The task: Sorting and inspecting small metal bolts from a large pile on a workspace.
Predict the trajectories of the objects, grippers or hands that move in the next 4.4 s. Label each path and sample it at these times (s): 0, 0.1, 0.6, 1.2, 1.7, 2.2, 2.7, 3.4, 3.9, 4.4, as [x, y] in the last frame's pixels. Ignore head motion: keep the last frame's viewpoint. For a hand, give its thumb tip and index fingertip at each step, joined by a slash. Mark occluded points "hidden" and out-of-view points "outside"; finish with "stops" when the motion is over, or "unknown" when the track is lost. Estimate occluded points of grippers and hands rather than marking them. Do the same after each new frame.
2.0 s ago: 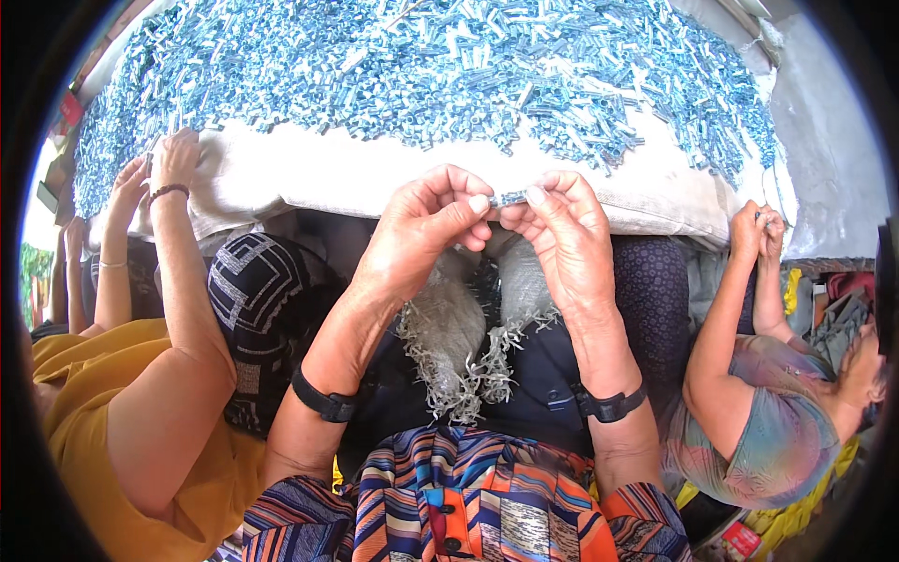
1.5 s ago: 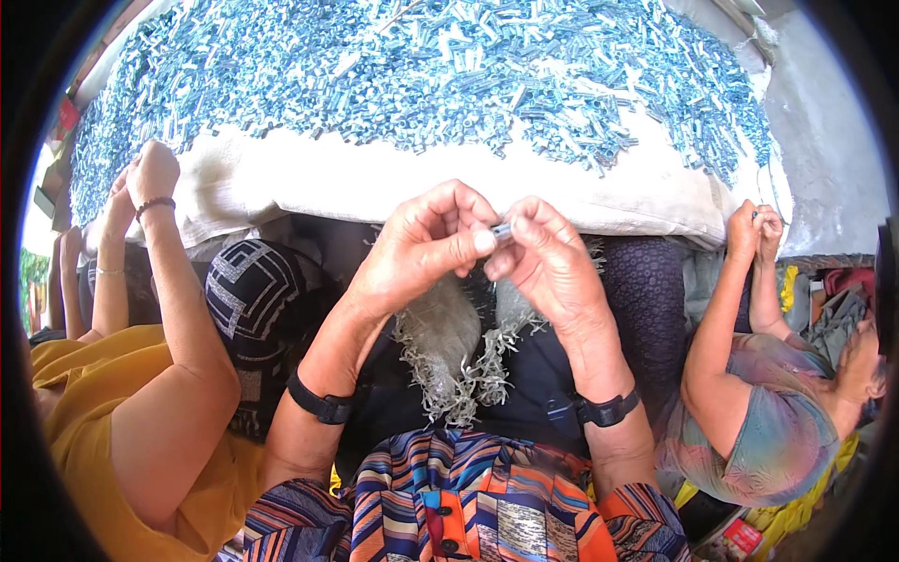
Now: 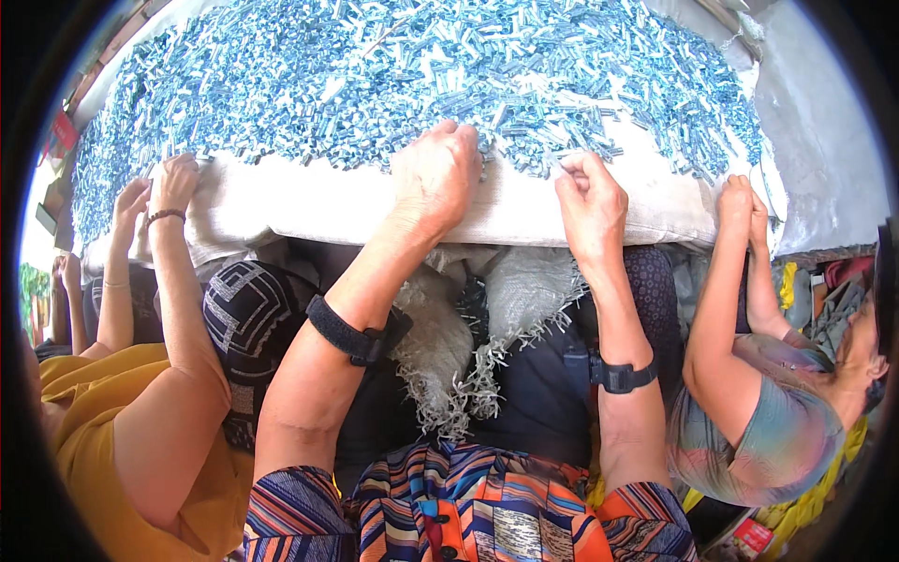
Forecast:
small blue metal sleeve: [559, 171] [560, 180] [548, 197] [548, 195] [523, 233] [519, 258] [501, 300] hidden hidden hidden
small blue metal sleeve: hidden hidden hidden hidden hidden hidden hidden [572, 150] [567, 165] [501, 230]
left hand: [472, 154]/[462, 153] [473, 154]/[463, 155] [483, 153]/[471, 145] [500, 162]/[488, 152] [503, 228]/[509, 217] [502, 255]/[499, 252] [491, 301]/[488, 291] [468, 150]/[463, 141] [462, 143]/[459, 137] [477, 214]/[482, 209]
right hand: [560, 178]/[566, 173] [562, 191]/[564, 184] [554, 214]/[556, 208] [554, 211]/[556, 207] [540, 244]/[540, 242] [537, 266]/[534, 261] [519, 299]/[516, 297] [574, 156]/[583, 148] [586, 163]/[586, 160] [520, 241]/[514, 219]

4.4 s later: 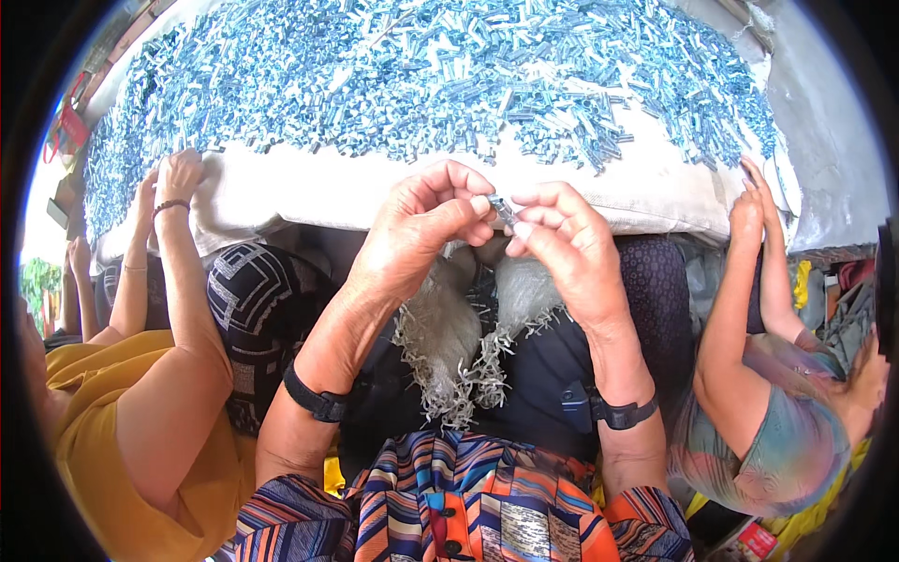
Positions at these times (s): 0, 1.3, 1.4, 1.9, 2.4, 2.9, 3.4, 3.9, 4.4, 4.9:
small blue metal sleeve: [506, 214] [507, 262] [503, 268] hidden hidden hidden hidden hidden hidden hidden
small blue metal sleeve: hidden hidden hidden [603, 172] [591, 176] [496, 217] [494, 235] hidden hidden hidden
small blue metal sleeve: hidden hidden hidden hidden hidden hidden hidden hidden [597, 160] [533, 187]
left hand: [480, 197]/[486, 193] [492, 250]/[494, 240] [486, 213]/[483, 203] [482, 160]/[482, 151] [465, 144]/[462, 137] [464, 204]/[475, 203] [467, 221]/[473, 226] [460, 244]/[455, 245] [472, 160]/[472, 152] [485, 169]/[483, 174]
right hand: [525, 226]/[519, 203] [529, 256]/[524, 260] [521, 262]/[520, 260] [596, 179]/[603, 172] [600, 190]/[606, 185] [513, 225]/[515, 220] [512, 243]/[511, 236] [589, 202]/[592, 198] [601, 166]/[605, 160] [552, 202]/[548, 191]

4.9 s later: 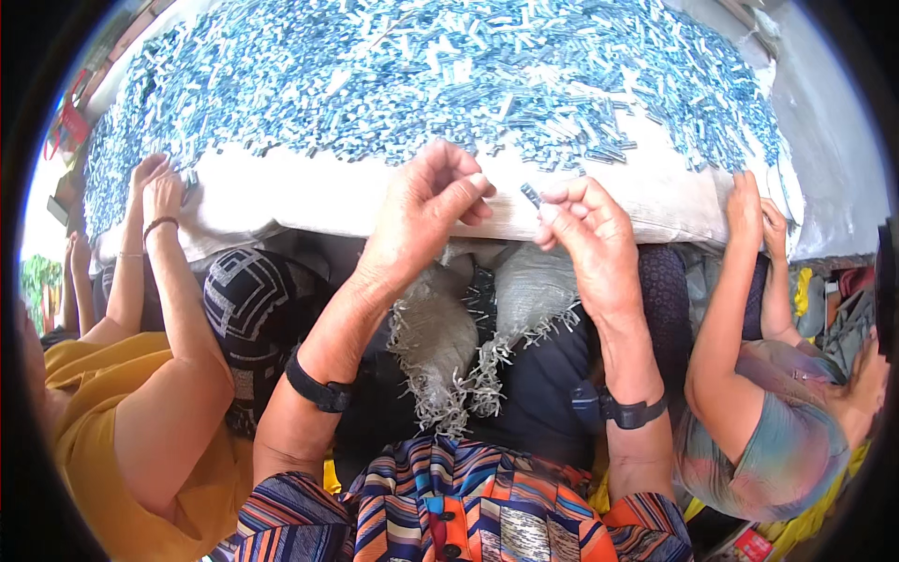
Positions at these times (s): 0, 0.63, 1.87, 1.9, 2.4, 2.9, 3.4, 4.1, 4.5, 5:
small blue metal sleeve: [531, 195] [491, 243] [467, 302] [469, 305] hidden hidden hidden hidden hidden hidden
small blue metal sleeve: hidden hidden hidden hidden hidden [623, 158] [632, 182] [489, 213] [432, 246] [441, 249]
tiny metal cone plug: hidden hidden hidden hidden hidden hidden hidden [426, 201] [423, 233] [426, 254]
left hand: [481, 177]/[480, 182] [431, 224]/[442, 214] [450, 299]/[451, 294] [453, 307]/[453, 303] [495, 284]/[486, 281] [383, 199]/[374, 194] [413, 174]/[401, 164] [422, 203]/[425, 197] [413, 233]/[422, 226] [413, 254]/[417, 245]
right hand: [550, 211]/[546, 200] [509, 230]/[513, 231] [489, 287]/[487, 290] [492, 292]/[488, 295] [613, 185]/[613, 178] [621, 167]/[625, 153] [636, 173]/[636, 165] [512, 212]/[508, 204] [451, 257]/[445, 230] [464, 240]/[468, 242]

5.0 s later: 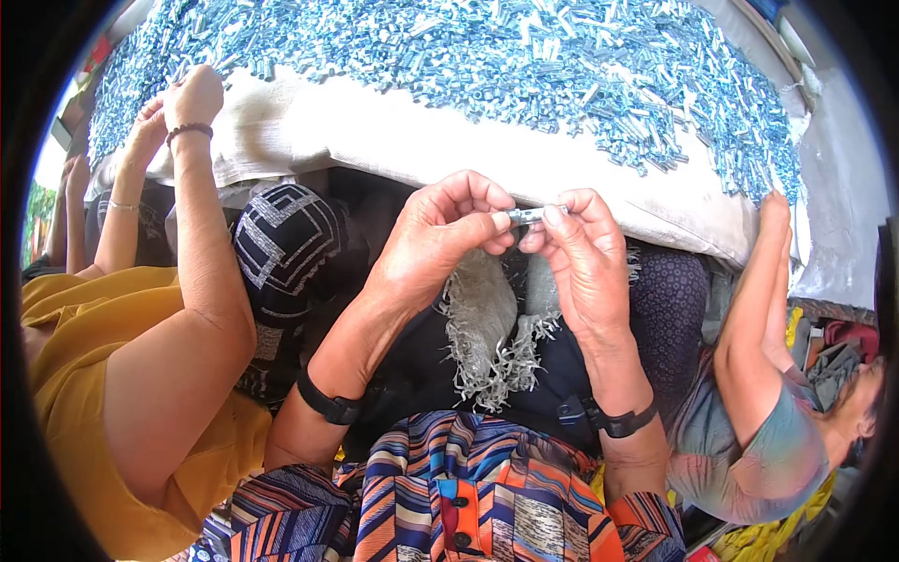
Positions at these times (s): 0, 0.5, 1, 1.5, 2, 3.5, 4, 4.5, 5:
small blue metal sleeve: [530, 215] [536, 226] [531, 253] hidden hidden hidden hidden hidden hidden
small blue metal sleeve: hidden hidden hidden hidden [566, 80] [525, 153] [505, 167] [500, 188] [501, 172]
left hand: [503, 213]/[505, 206] [511, 234]/[516, 222] [516, 259]/[521, 240] [429, 109]/[425, 102] [425, 113]/[424, 102] [490, 143]/[492, 145] [483, 154]/[484, 158] [471, 149]/[474, 162] [470, 156]/[476, 164]
right hand: [554, 210]/[556, 214] [560, 225]/[558, 226] [551, 246]/[549, 247] [587, 205]/[588, 205] [564, 86]/[569, 80] [552, 144]/[546, 143] [528, 164]/[528, 162] [503, 205]/[495, 176] [526, 168]/[531, 171]

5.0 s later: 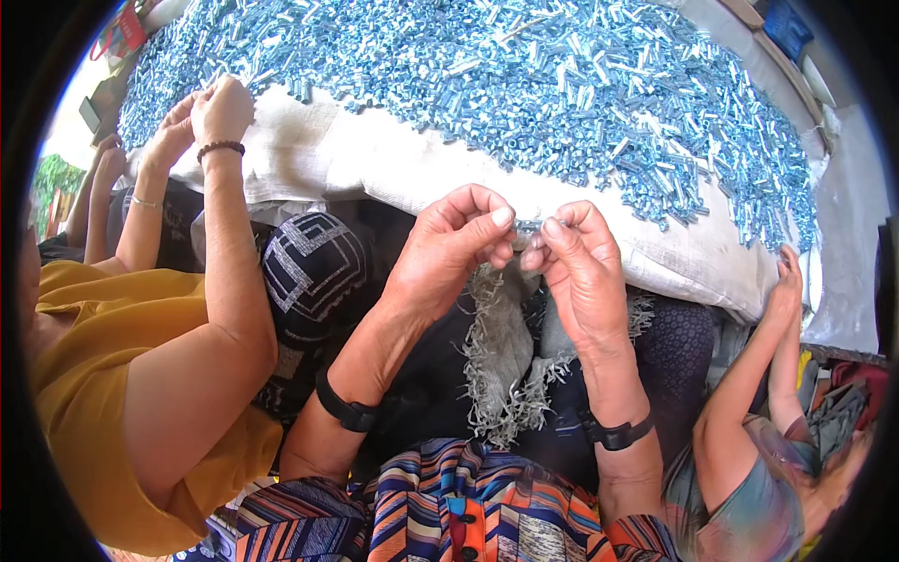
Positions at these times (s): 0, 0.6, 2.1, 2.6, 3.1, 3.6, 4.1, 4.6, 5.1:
small blue metal sleeve: hidden hidden hidden hidden [466, 102] [564, 171] [575, 227] [660, 225] [604, 252]
tiny metal cone plug: hidden hidden hidden hidden hidden [507, 175] [506, 214] [508, 228] [509, 240]
left hand: [502, 209]/[506, 216] [503, 224]/[503, 222] [418, 140]/[409, 119] [422, 143]/[408, 131] [425, 134]/[413, 131] [505, 187]/[503, 167] [507, 224]/[491, 155] [464, 212]/[428, 147] [497, 245]/[497, 239]
right hand: [554, 225]/[558, 226] [550, 236]/[556, 230] [565, 189]/[566, 187] [481, 116]/[472, 101] [470, 109]/[467, 98] [585, 162]/[580, 151] [588, 217]/[614, 146] [672, 224]/[701, 176] [620, 243]/[619, 241]

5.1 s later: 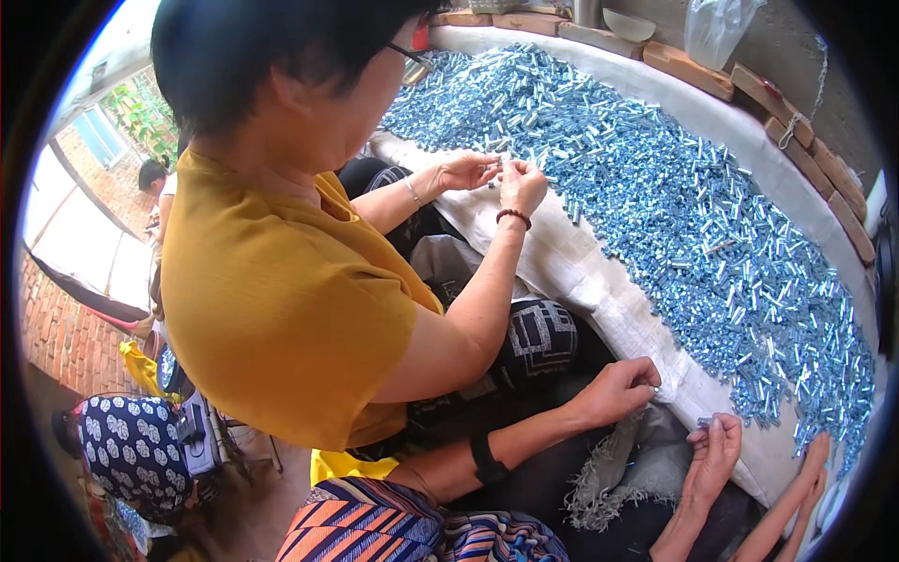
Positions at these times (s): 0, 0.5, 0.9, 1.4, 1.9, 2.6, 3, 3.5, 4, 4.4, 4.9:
small blue metal sleeve: [705, 423] [686, 431] [673, 413] [668, 429] [675, 430] [659, 457] hidden hidden hidden hidden hidden
small blue metal sleeve: hidden hidden hidden hidden hidden hidden hidden hidden [696, 425] [691, 422] [673, 457]
tiny metal cone plug: [657, 391] [663, 399] [668, 407] [667, 414] [668, 426] hidden hidden hidden hidden hidden hidden
left hand: [649, 390]/[650, 387] [664, 410]/[662, 409] [665, 404]/[667, 401] [663, 410]/[666, 409] [665, 426]/[669, 422] [650, 459]/[660, 444] [654, 351]/[654, 337] [670, 343]/[663, 332] [665, 361]/[669, 352] [684, 413]/[686, 410] [670, 468]/[672, 450]
right hand: [717, 420]/[717, 419] [694, 428]/[697, 427] [678, 424]/[681, 421] [666, 431]/[669, 417] [688, 436]/[686, 437] [671, 456]/[668, 450] [745, 361]/[752, 355] [743, 362]/[748, 366] [714, 425]/[710, 423] [705, 426]/[703, 423] [690, 448]/[682, 453]

